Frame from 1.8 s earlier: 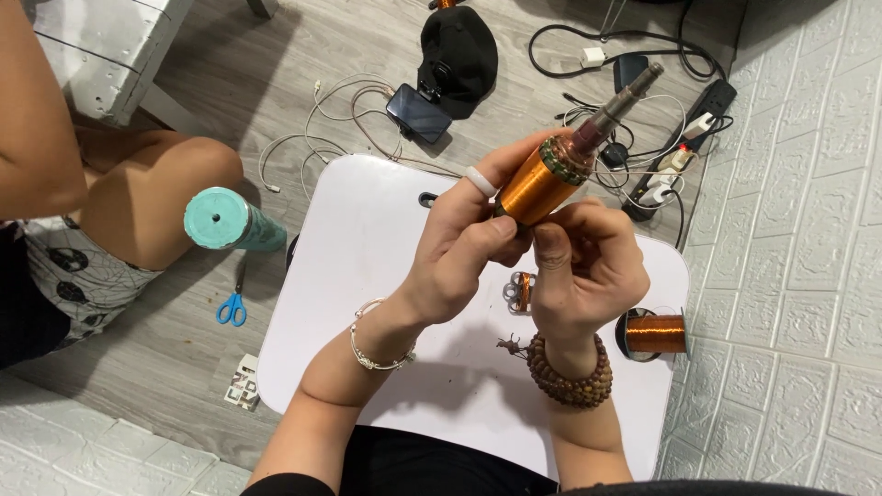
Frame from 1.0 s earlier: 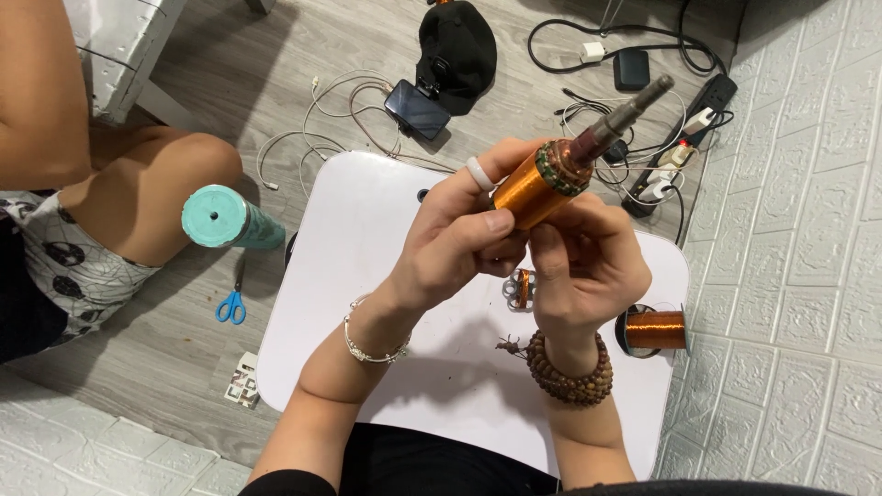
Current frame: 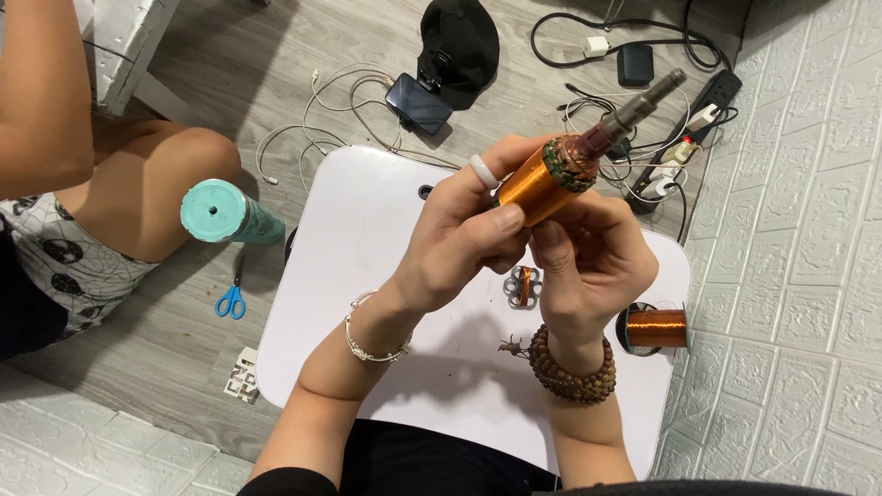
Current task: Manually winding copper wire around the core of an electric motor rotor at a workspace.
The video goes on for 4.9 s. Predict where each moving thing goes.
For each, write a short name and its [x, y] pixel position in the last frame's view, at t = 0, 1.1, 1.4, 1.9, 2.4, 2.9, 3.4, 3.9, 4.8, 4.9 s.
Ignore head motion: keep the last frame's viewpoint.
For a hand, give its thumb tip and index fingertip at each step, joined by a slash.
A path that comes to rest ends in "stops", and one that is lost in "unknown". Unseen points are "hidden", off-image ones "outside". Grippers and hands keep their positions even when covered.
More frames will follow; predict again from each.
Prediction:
copper-wound motor rotor: [550, 178] [548, 179] [576, 170] [555, 169] [554, 174] [558, 166] [554, 164] [545, 167] [559, 164] [556, 163]
left hand: [519, 211]/[567, 147] [529, 230]/[555, 149] [535, 198]/[572, 127] [525, 213]/[559, 135] [533, 209]/[565, 142] [522, 185]/[567, 124] [521, 201]/[565, 121] [521, 208]/[554, 121] [520, 171]/[568, 123] [520, 176]/[563, 131]

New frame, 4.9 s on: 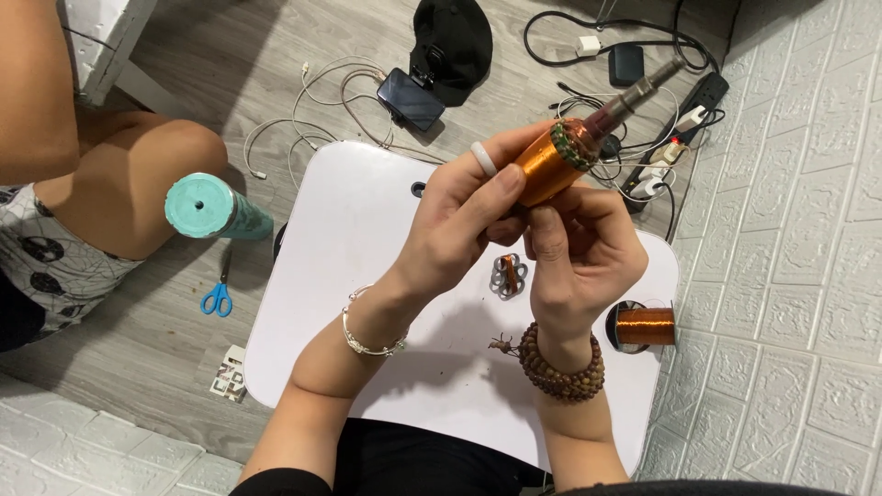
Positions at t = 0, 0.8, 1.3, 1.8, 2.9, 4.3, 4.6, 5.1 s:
small flower-shaped metal wire bobbin: [509, 276] [499, 263] [501, 247] [506, 253] stops
left hand: [520, 174]/[562, 129] [531, 193]/[558, 133] [523, 179]/[569, 121] [526, 184]/[564, 111] [538, 211]/[571, 128] [523, 208]/[565, 139] [533, 195]/[574, 137] [522, 229]/[574, 127]
right hand: [544, 207]/[552, 214] [540, 208]/[551, 214] [543, 206]/[554, 201] [559, 203]/[568, 214] [557, 217]/[561, 213] [553, 216]/[561, 211] [555, 214]/[563, 212] [566, 220]/[574, 227]

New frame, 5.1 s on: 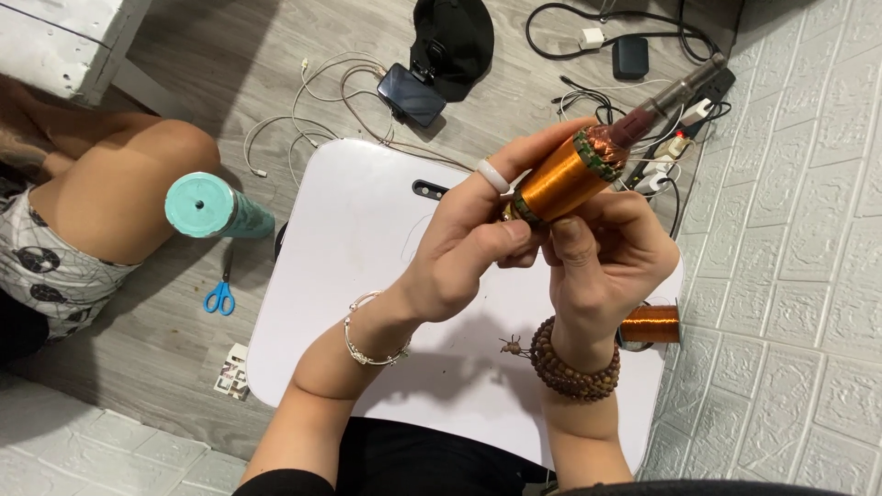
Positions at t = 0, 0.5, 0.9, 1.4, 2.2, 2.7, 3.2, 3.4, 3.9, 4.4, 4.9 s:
copper-wound motor rotor: [572, 174] [567, 186] [560, 189] [577, 178] [567, 172] [563, 167] [567, 172] [567, 177] [573, 173] stops
left hand: [525, 231]/[579, 126] [533, 230]/[579, 138] [527, 232]/[571, 143] [536, 211]/[583, 132] [531, 205]/[571, 137] [536, 211]/[577, 120] [537, 215]/[571, 134] [533, 217]/[573, 139] [526, 183]/[578, 126] stops
right hand: [570, 221]/[579, 227] [564, 232]/[571, 225] [559, 230]/[567, 229] [569, 217]/[577, 231] [567, 215]/[571, 210] [565, 212]/[567, 205] [571, 219]/[573, 217] [566, 220]/[568, 212] [571, 217]/[572, 203] [563, 217]/[572, 211] [566, 216]/[574, 210]

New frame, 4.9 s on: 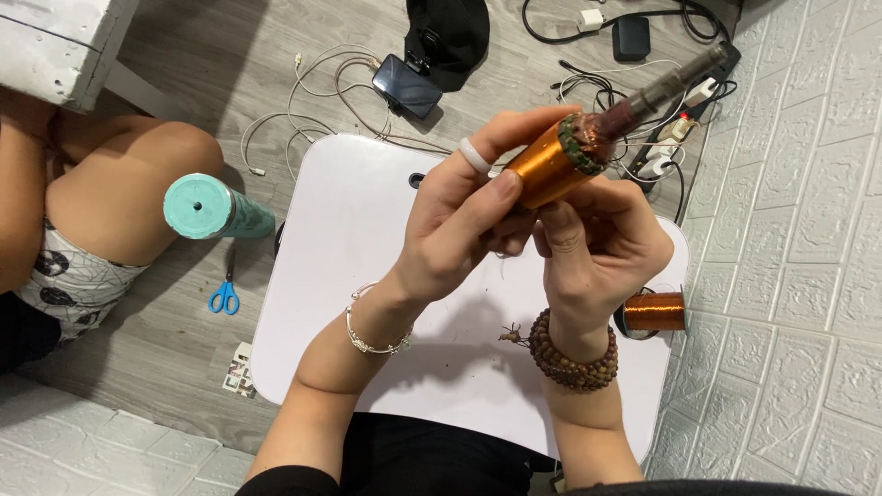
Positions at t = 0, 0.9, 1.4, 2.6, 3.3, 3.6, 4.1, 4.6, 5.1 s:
copper-wound motor rotor: [562, 160] [551, 161] [550, 165] [551, 166] [552, 161] [540, 141] [507, 146] [522, 180] [497, 195]
left hand: [515, 177]/[569, 116] [512, 205]/[553, 126] [506, 194]/[559, 122] [510, 213]/[548, 130] [528, 211]/[560, 105] [503, 186]/[527, 89] [470, 193]/[493, 91] [487, 226]/[516, 122] [454, 247]/[496, 130]
right hand: [557, 204]/[567, 198] [549, 209]/[563, 221] [552, 204]/[560, 208] [550, 214]/[557, 204] [552, 210]/[558, 205] [556, 206]/[556, 191] [529, 211]/[535, 209] [539, 186]/[534, 191] [550, 166]/[547, 172]

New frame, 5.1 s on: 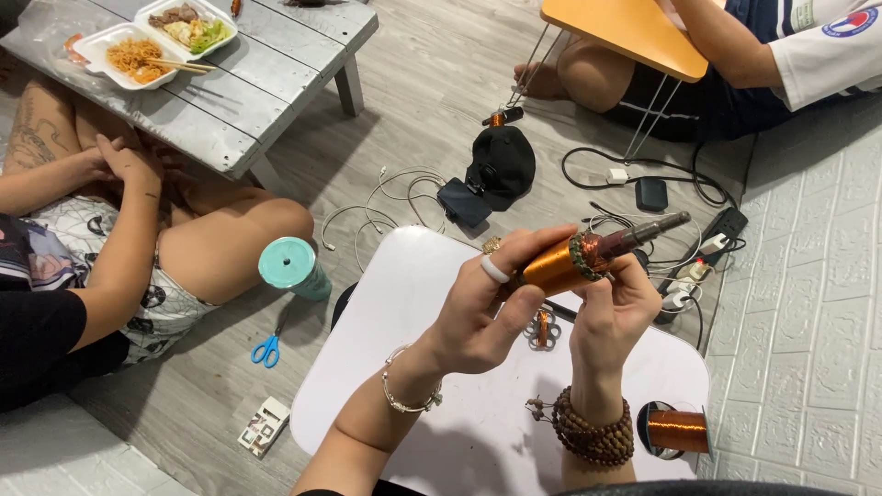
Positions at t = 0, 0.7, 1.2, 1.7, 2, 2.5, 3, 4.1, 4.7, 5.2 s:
copper-wound motor rotor: [566, 263] [554, 236] [587, 259] [589, 264] [583, 260] [572, 253] [543, 248] [481, 212] [506, 206] [590, 264]
left hand: [537, 290]/[568, 227] [529, 262]/[551, 204] [560, 280]/[582, 228] [561, 286]/[584, 231] [555, 282]/[579, 228] [543, 279]/[566, 220] [514, 272]/[538, 213] [457, 239]/[468, 180] [481, 234]/[489, 178] [564, 288]/[580, 232]
right hand: [590, 269]/[587, 272] [573, 294]/[560, 269] [563, 303]/[552, 280] [567, 305]/[561, 297] [568, 290]/[561, 291] [578, 263]/[569, 267] [578, 265]/[581, 280] [617, 254]/[609, 263] [681, 273]/[668, 251] [570, 306]/[582, 294]

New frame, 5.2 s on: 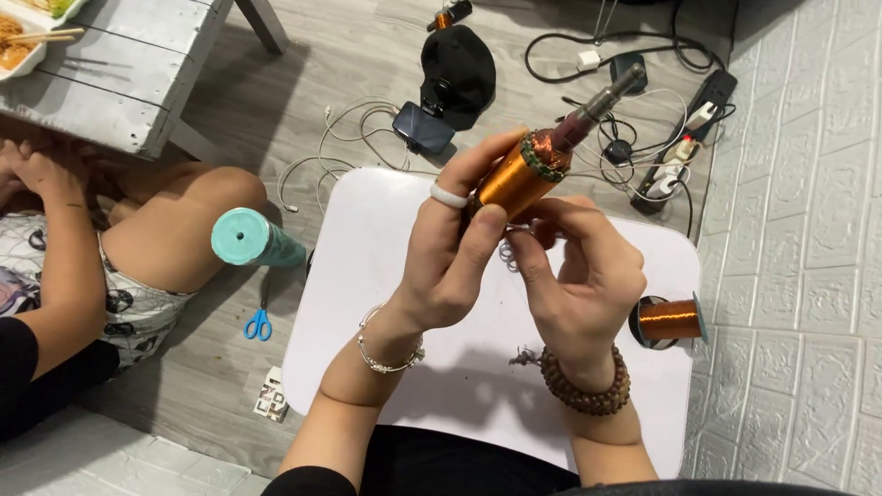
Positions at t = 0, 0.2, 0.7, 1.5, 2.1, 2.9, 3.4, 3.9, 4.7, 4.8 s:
copper-wound motor rotor: [525, 174] [533, 179] [514, 171] [509, 185] [489, 184] [493, 194] [494, 205] [483, 199] stops
left hand: [495, 210]/[510, 135] [502, 214]/[523, 142] [482, 208]/[507, 131] [471, 231]/[517, 145] [456, 226]/[504, 138] [452, 237]/[512, 138] [450, 242]/[513, 143] [444, 244]/[505, 142] [455, 245]/[516, 150] [467, 246]/[514, 152]
right hand: [517, 227]/[529, 209] [520, 226]/[531, 224] [533, 225]/[537, 232] [535, 214]/[537, 213] [539, 208]/[542, 209] [555, 202]/[559, 201] [564, 197]/[570, 194] [561, 196]/[570, 189] stops

